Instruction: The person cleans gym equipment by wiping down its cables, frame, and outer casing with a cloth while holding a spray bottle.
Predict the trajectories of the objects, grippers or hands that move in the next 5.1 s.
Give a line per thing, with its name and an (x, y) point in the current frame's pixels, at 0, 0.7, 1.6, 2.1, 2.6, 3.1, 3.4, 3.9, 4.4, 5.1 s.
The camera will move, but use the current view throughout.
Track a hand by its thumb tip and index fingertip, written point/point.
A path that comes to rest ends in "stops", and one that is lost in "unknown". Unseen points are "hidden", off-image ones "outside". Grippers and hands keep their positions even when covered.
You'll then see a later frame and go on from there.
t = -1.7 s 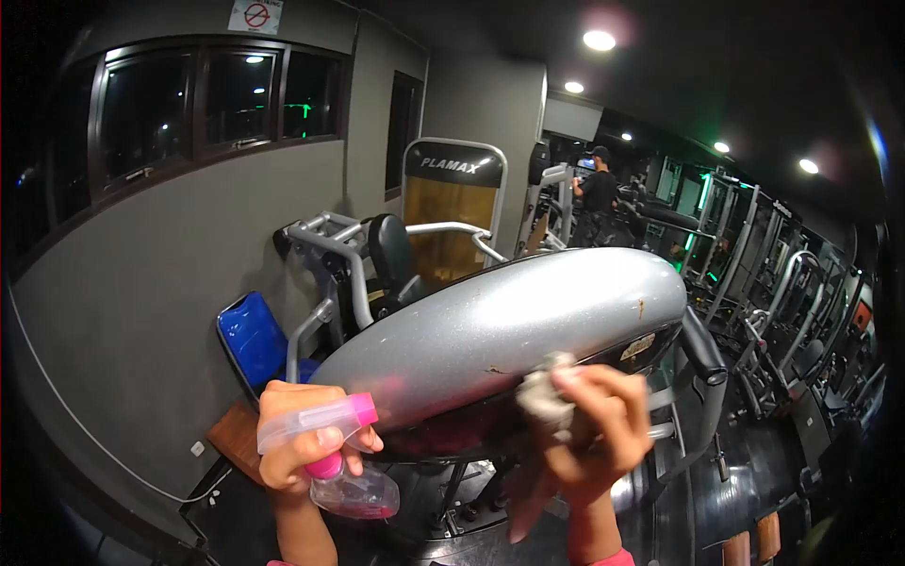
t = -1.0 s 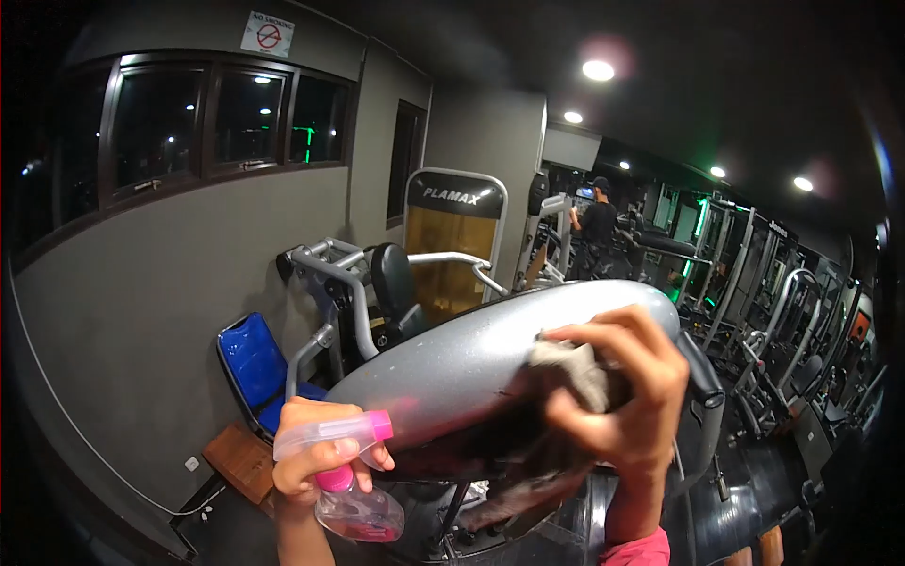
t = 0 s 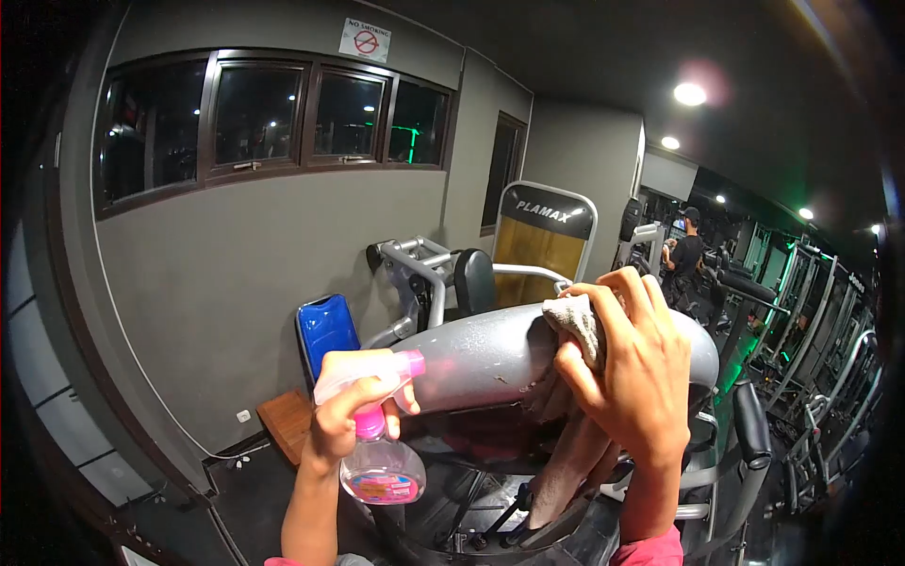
clear spray bottle with pink nozzle: (373, 432) (329, 411) (333, 411) (327, 423) (330, 424) stops
grey-beige cleaning cloth: (574, 379) (525, 391) (497, 439) (478, 454) (511, 447) (515, 450) (453, 448) (447, 457) (463, 471) (522, 488)
left hand: (380, 378)/(410, 387) (349, 384)/(379, 411) (356, 388)/(384, 414) (348, 415)/(367, 437) (345, 406)/(370, 428) (337, 404)/(365, 422) (339, 404)/(365, 422) (336, 407)/(364, 423) (327, 405)/(361, 422) (325, 403)/(361, 421)
right hand: (561, 345)/(584, 294) (536, 356)/(549, 308) (532, 407)/(562, 363) (519, 412)/(547, 376) (532, 433)/(563, 407) (520, 445)/(547, 423) (452, 458)/(464, 431) (442, 464)/(456, 443) (459, 474)/(472, 457) (508, 480)/(539, 475)

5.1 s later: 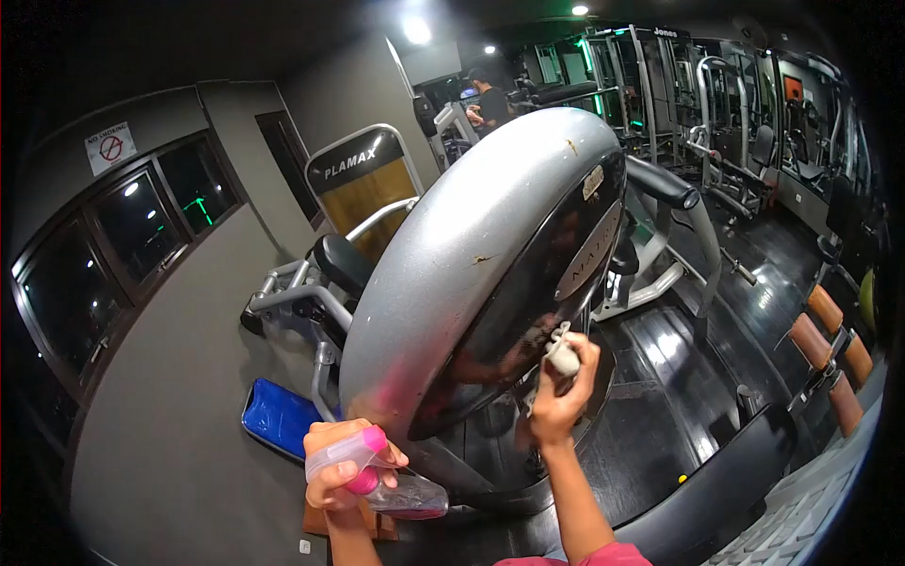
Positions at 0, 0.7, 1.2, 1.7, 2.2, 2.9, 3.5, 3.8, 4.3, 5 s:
clear spray bottle with pink nozzle: (375, 481) (379, 482) (376, 481) (372, 487) (364, 488) (364, 490) (363, 507) (383, 495) stops
grey-beige cleaning cloth: (560, 359) (478, 430) (481, 418) (495, 393) (485, 358) (373, 391) (391, 399) (393, 434) (418, 437) (420, 448)
left hand: (344, 468)/(387, 449) (348, 470)/(385, 451) (349, 472)/(389, 454) (345, 478)/(388, 458) (333, 476)/(379, 462) (341, 486)/(384, 463) (338, 500)/(386, 484) (361, 481)/(396, 466) (355, 486)/(394, 473) (354, 492)/(392, 475)
right hand: (542, 366)/(562, 335) (464, 434)/(479, 415) (488, 420)/(479, 399) (502, 392)/(493, 361) (484, 360)/(470, 310) (380, 374)/(374, 344) (413, 388)/(364, 351) (406, 439)/(353, 423) (435, 434)/(404, 425) (435, 445)/(414, 442)

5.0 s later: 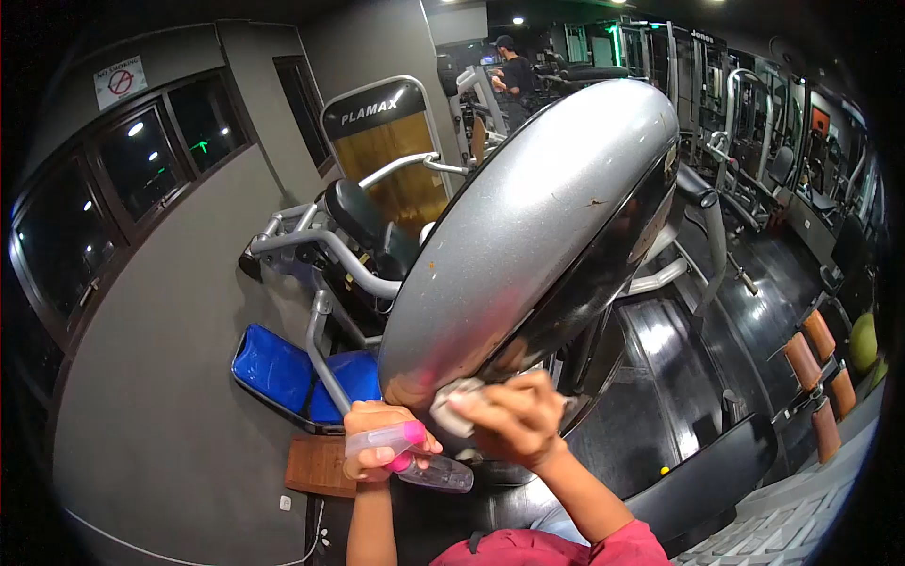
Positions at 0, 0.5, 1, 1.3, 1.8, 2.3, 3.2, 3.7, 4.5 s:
clear spray bottle with pink nozzle: (409, 461) (410, 460) (409, 461) (403, 462) (368, 489) (355, 506) (353, 494) (365, 495) (382, 493)
grey-beige cleaning cloth: (460, 408) (462, 419) (473, 422) (550, 394) (491, 415) (415, 441) (420, 414) (434, 434) (457, 415)
left hand: (384, 456)/(423, 437) (385, 456)/(420, 440) (384, 454)/(418, 440) (380, 458)/(421, 441) (354, 474)/(379, 447) (343, 491)/(371, 475) (339, 477)/(367, 464) (349, 479)/(377, 465) (361, 478)/(379, 457)
right hand: (473, 405)/(458, 400) (468, 420)/(456, 409) (470, 409)/(472, 406) (533, 390)/(561, 369) (476, 433)/(507, 381) (424, 367)/(383, 310) (442, 428)/(403, 398) (442, 432)/(438, 416) (453, 408)/(458, 388)

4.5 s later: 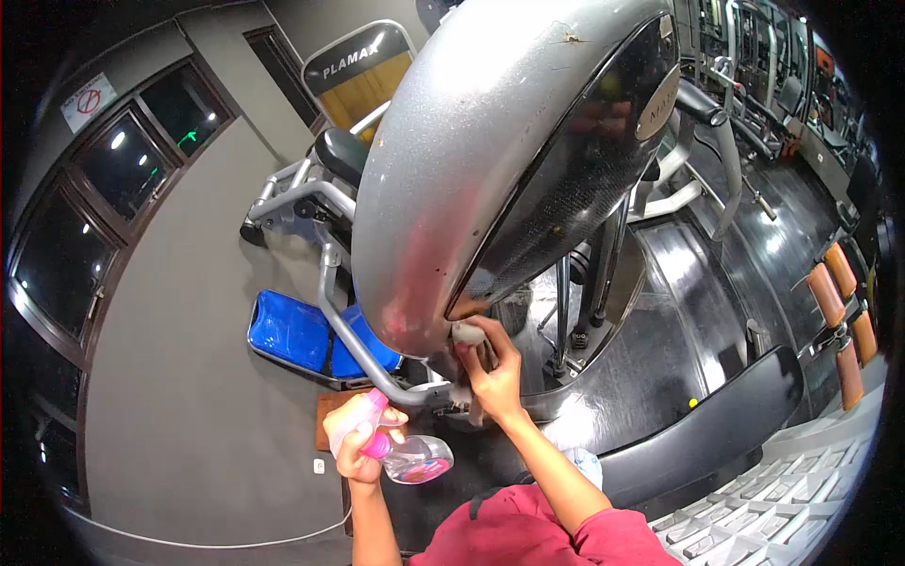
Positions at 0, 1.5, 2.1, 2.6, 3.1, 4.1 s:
clear spray bottle with pink nozzle: (389, 443) (382, 457) (374, 460) (371, 468) (369, 482) (368, 480)
grey-beige cleaning cloth: (467, 347) (444, 372) (405, 391) (443, 327) (450, 375) (408, 377)
left hand: (363, 428)/(384, 402) (364, 440)/(386, 424) (358, 445)/(380, 428) (357, 454)/(381, 440) (356, 468)/(379, 456) (358, 466)/(378, 455)
right hand: (461, 339)/(465, 316) (444, 377)/(432, 358) (421, 402)/(396, 376) (383, 367)/(385, 347) (374, 317)/(382, 309) (398, 383)/(406, 365)

